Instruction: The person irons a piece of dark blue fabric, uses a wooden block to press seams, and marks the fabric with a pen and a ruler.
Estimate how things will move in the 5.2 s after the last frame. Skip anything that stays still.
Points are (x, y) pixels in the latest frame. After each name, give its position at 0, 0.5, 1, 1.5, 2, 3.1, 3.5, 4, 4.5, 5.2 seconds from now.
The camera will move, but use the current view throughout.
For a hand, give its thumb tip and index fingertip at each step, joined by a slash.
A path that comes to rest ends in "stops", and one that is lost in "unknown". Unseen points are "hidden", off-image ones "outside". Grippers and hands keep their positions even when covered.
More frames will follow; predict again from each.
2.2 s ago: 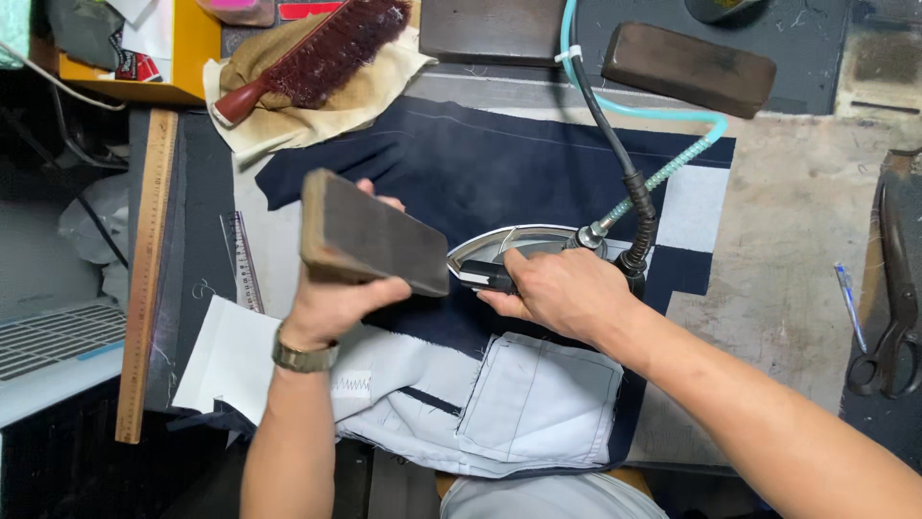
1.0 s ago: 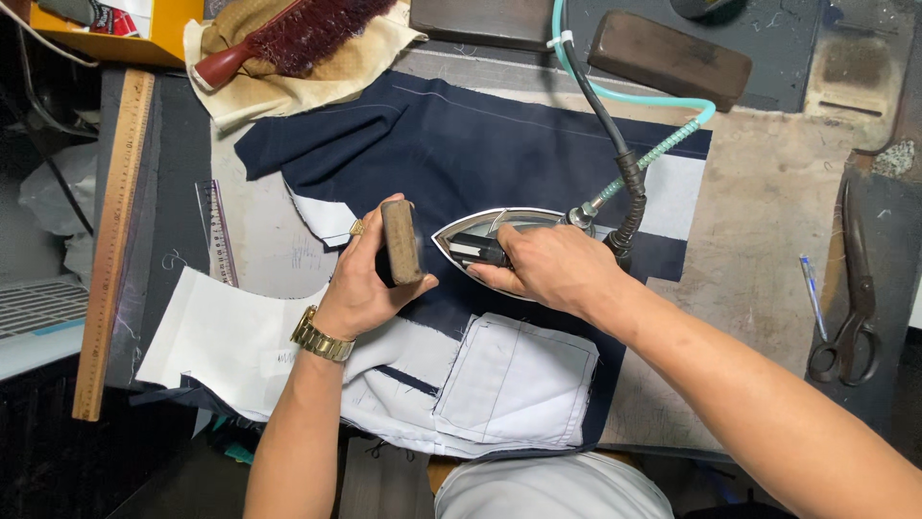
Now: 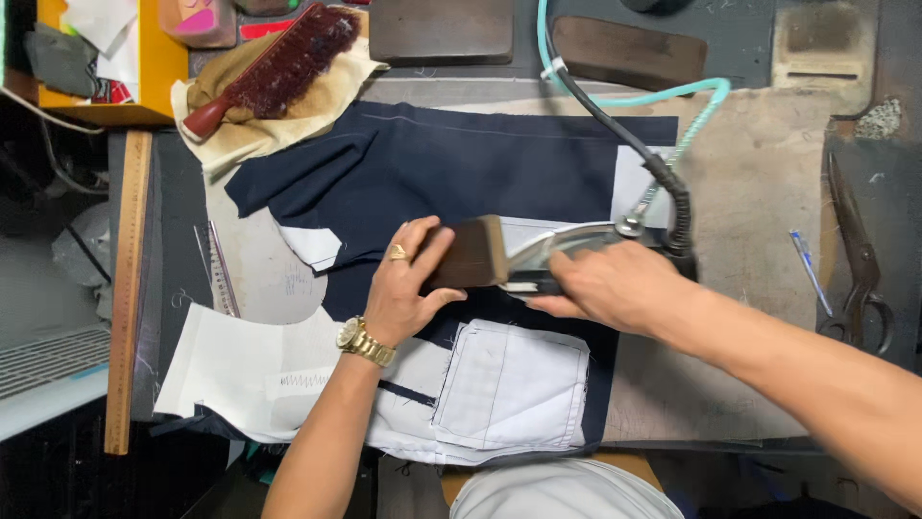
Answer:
steam iron: (591, 259) (784, 290) (821, 249) stops
dark wooden pressing block: (461, 254) (500, 259) (499, 226) stops
dark blue fabric garment with white lining: (425, 274) (425, 274) (425, 274) (425, 274) (449, 266) (503, 238) (503, 238) (499, 239) stops
left hand: (467, 293)/(450, 230) (495, 290)/(500, 245) (607, 310)/(615, 304) (585, 304)/(593, 292) (598, 322)/(607, 310) (609, 262)/(626, 249) (631, 249)/(637, 229) stops
right hand: (534, 301)/(573, 279) (804, 259)/(814, 270) (785, 300)/(808, 292) (670, 235)/(696, 225) (652, 256)/(670, 249) (679, 246)/(699, 234) (690, 243)/(707, 232) (666, 264)/(681, 238) (659, 263)/(660, 232) (646, 247)/(667, 225)

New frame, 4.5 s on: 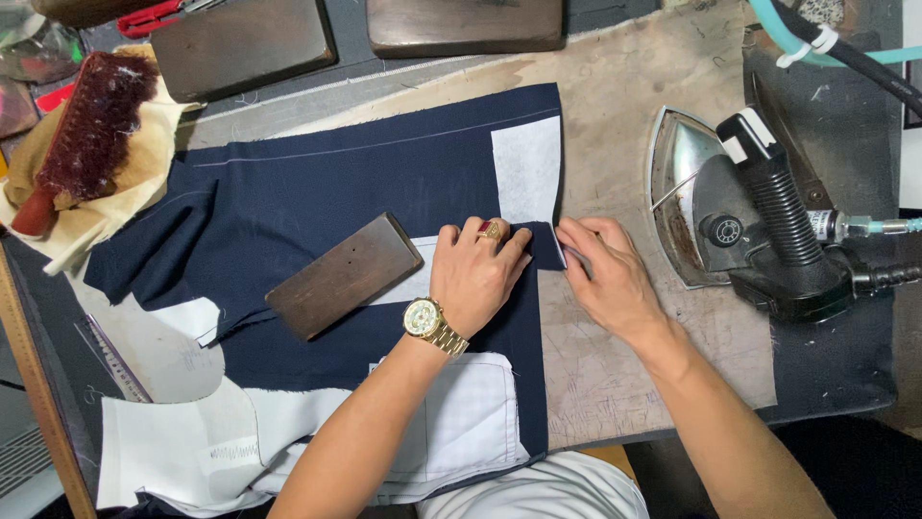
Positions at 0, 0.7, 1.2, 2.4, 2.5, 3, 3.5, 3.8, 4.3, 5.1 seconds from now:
left hand: (523, 259)/(528, 235) (523, 256)/(526, 235) (508, 256)/(517, 231) (516, 258)/(519, 246) (517, 259)/(521, 246) (519, 259)/(524, 247) (519, 224)/(531, 191) (516, 210)/(522, 158) (514, 258)/(517, 154) (511, 262)/(518, 180)
right hand: (569, 256)/(559, 224) (540, 252)/(553, 225) (534, 252)/(536, 226) (534, 252)/(533, 240) (535, 251)/(536, 239) (529, 257)/(531, 243) stops

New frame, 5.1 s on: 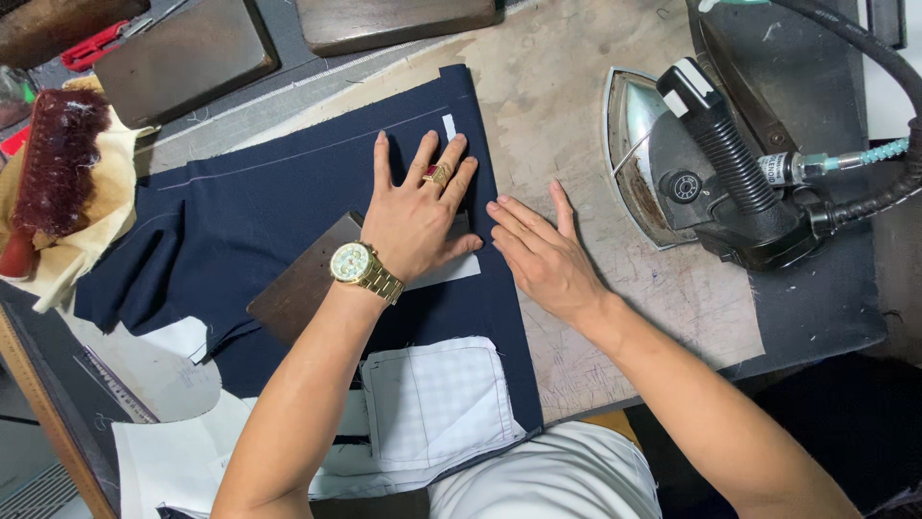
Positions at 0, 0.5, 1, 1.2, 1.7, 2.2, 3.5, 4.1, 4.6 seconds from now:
steam iron: (700, 170) (700, 170) (700, 170) (700, 170) (700, 170) (700, 170) (554, 272) (515, 165) (519, 206)
right hand: (494, 239)/(492, 230) (494, 239)/(495, 232) (502, 230)/(497, 231) (490, 236)/(491, 233) (491, 238)/(494, 233) (490, 239)/(491, 233) (513, 259)/(547, 259) (469, 112)/(521, 133) (472, 173)/(525, 191)

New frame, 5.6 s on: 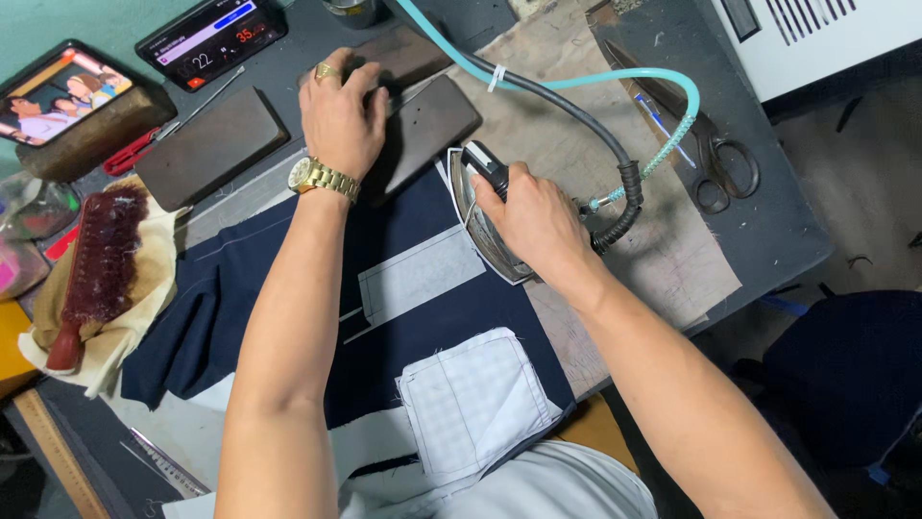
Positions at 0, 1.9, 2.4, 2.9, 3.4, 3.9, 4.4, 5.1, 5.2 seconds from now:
steam iron: (507, 216) hidden hidden (551, 92) (578, 103) (574, 105) (574, 109) (597, 109) (597, 109)
dark wooden pressing block: (421, 137) hidden hidden (436, 163) (447, 172) (450, 174) (450, 172) (463, 197) (463, 197)

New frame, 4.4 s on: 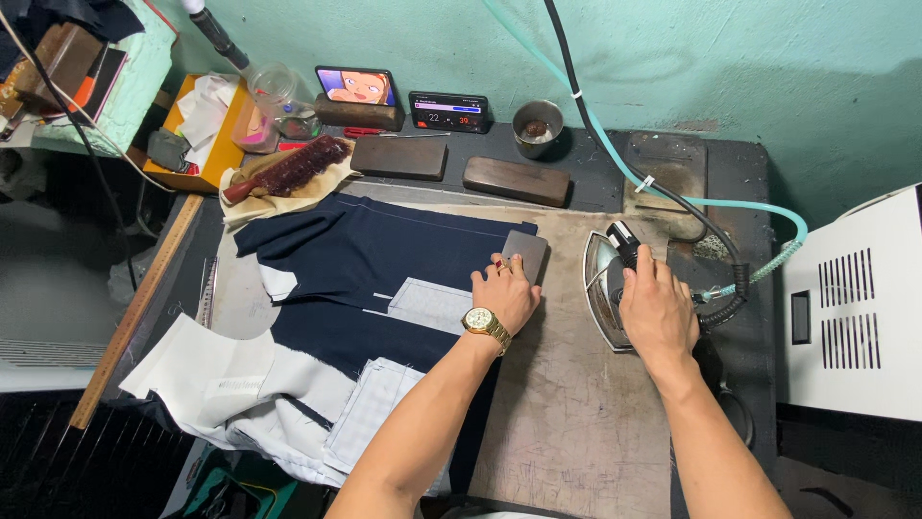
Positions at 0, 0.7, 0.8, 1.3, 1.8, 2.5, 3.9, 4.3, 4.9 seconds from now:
dark wooden pressing block: (521, 265) (516, 283) (516, 283) (570, 350) (599, 400) stops
left hand: (535, 288)/(513, 256) (505, 286)/(504, 269) (477, 298)/(479, 277) (445, 319)/(453, 305) (448, 335)/(457, 321) (473, 343)/(482, 314) (461, 341)/(466, 307) (494, 341)/(499, 306) (508, 339)/(515, 306)
right hand: (626, 273)/(644, 247) (561, 286)/(573, 273) (517, 287)/(540, 268) (538, 358)/(553, 331) (471, 343)/(476, 340) (500, 357)/(520, 352) (479, 429)/(495, 425) (480, 426)/(493, 424) (481, 421)/(492, 421)

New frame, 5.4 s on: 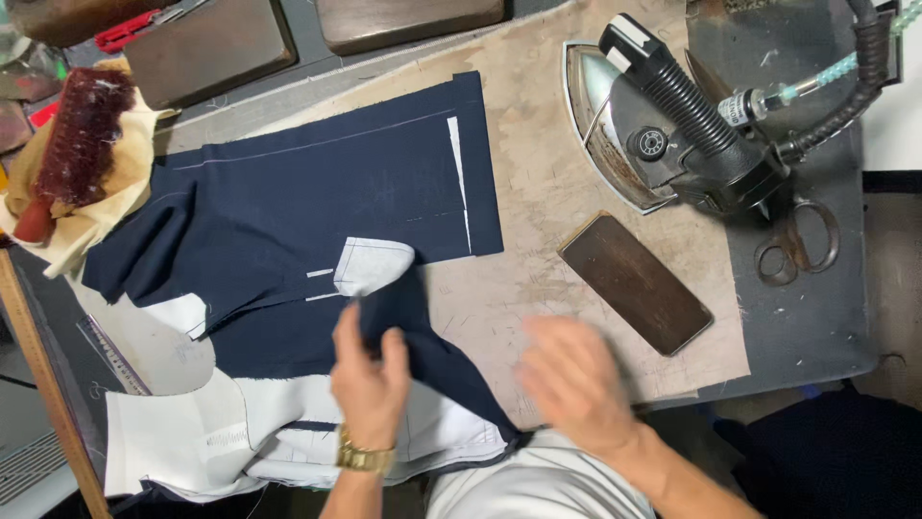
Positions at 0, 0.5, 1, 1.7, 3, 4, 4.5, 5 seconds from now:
steam iron: (666, 127) (666, 127) (657, 145) (515, 230) outside outside stops
dark wooden pressing block: (635, 284) (604, 341) (481, 257) (346, 142) (480, 178) (478, 210) (659, 353) (568, 292)
dark blue fabric garment with white lining: (317, 288) (297, 299) stops
blue ballpoint pen: hidden hidden hidden hidden (744, 170) (744, 170) (744, 170) (731, 140)
left hand: (392, 336)/(352, 303) (594, 376)/(609, 322) (478, 298)/(464, 255) (380, 179)/(347, 140) (511, 210)/(480, 179) (515, 210)/(480, 177) (677, 329)/(663, 270) (502, 453)/(512, 428)
right hand: (524, 364)/(535, 350) (637, 245)/(670, 209) (623, 107)/(644, 69) (472, 170)/(514, 179) outside (714, 391)/(702, 379) (614, 298)/(626, 249) (742, 170)/(738, 144)

